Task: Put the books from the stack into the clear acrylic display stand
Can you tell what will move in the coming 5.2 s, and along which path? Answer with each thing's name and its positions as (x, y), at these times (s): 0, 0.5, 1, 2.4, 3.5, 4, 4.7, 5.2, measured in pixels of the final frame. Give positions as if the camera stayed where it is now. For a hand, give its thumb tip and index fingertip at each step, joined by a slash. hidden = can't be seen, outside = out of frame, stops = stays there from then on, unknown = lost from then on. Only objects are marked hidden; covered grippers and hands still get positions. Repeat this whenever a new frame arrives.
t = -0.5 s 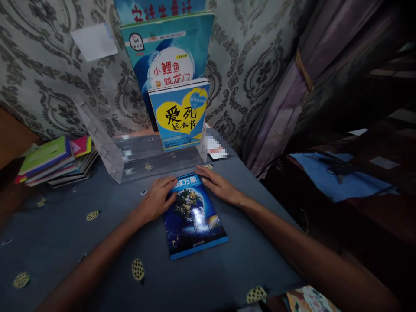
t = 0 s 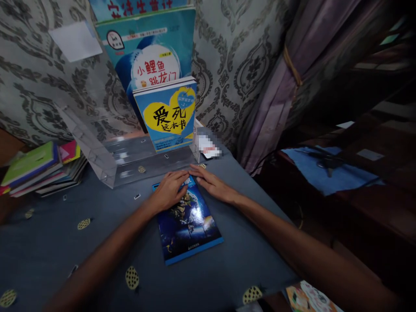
blue book with Earth cover: (186, 218) (186, 218) (186, 218) (186, 218) (186, 218) (186, 218) (186, 218) (178, 225)
left hand: (186, 186)/(192, 177) (187, 186)/(193, 178) (191, 191)/(198, 186) (209, 244)/(219, 232) (159, 188)/(167, 182) (159, 188)/(168, 182) (161, 189)/(167, 182) (160, 187)/(155, 192)
right hand: (195, 179)/(187, 165) (197, 176)/(189, 163) (197, 177)/(187, 168) (195, 181)/(185, 174) (155, 237)/(148, 221) (165, 253)/(157, 230) (196, 239)/(188, 211) (199, 244)/(196, 204)

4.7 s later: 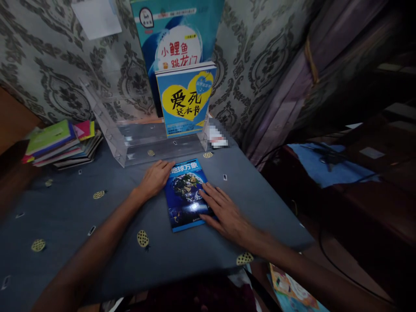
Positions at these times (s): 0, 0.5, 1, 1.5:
left hand: (170, 170)/(176, 165) (171, 166)/(166, 171) (170, 164)/(173, 163) (169, 164)/(168, 168)
right hand: (200, 214)/(196, 190) (203, 218)/(204, 183) (204, 216)/(207, 178) (210, 199)/(206, 181)

